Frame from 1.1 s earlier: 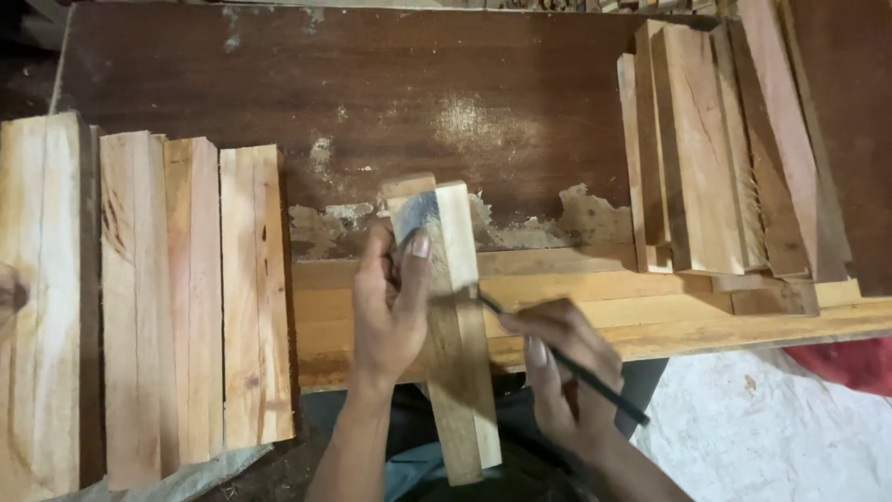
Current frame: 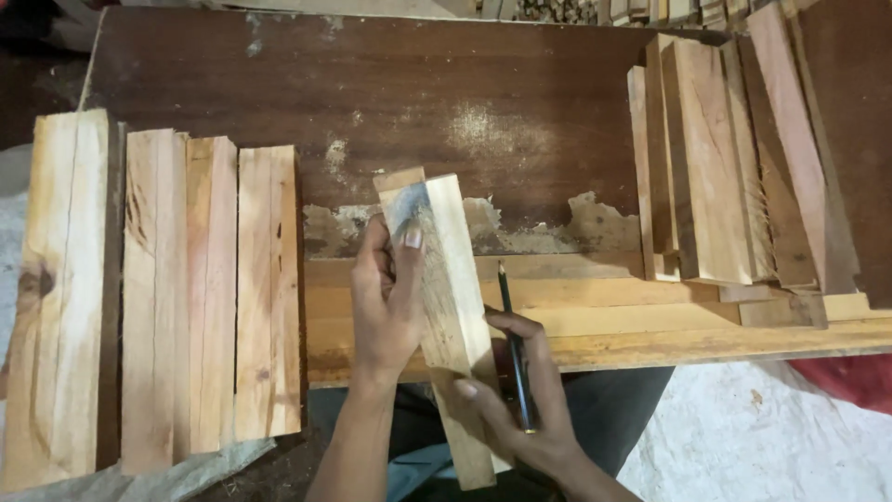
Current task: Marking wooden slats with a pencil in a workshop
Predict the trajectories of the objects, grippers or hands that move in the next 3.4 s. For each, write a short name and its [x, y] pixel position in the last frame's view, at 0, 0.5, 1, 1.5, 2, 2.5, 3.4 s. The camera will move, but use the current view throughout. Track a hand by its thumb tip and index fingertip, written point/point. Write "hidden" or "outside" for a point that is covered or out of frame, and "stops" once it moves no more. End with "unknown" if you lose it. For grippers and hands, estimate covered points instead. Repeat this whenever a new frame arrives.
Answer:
black pencil: [516, 349] [524, 319] [529, 306] [512, 276] [499, 270] [386, 270] [319, 285]
narrow wooden template slat with dark stain: [436, 328] [451, 289] [441, 287] [343, 307] [409, 306] [324, 318] [324, 318]
wide pale wooden slat: [468, 318] [477, 288] [475, 283] [457, 262] [445, 266] [338, 279] [259, 264]
left hand: [412, 242]/[423, 243] [450, 300]/[438, 265] [425, 290]/[426, 286] [358, 292]/[364, 282] [411, 299]/[396, 253] [332, 332]/[320, 285] [315, 377]/[255, 306]
right hand: [465, 374]/[485, 322] [467, 337]/[499, 284] [503, 301]/[506, 271] [486, 270]/[491, 243] [467, 265]/[472, 233] [360, 266]/[359, 238] [313, 310]/[297, 257]

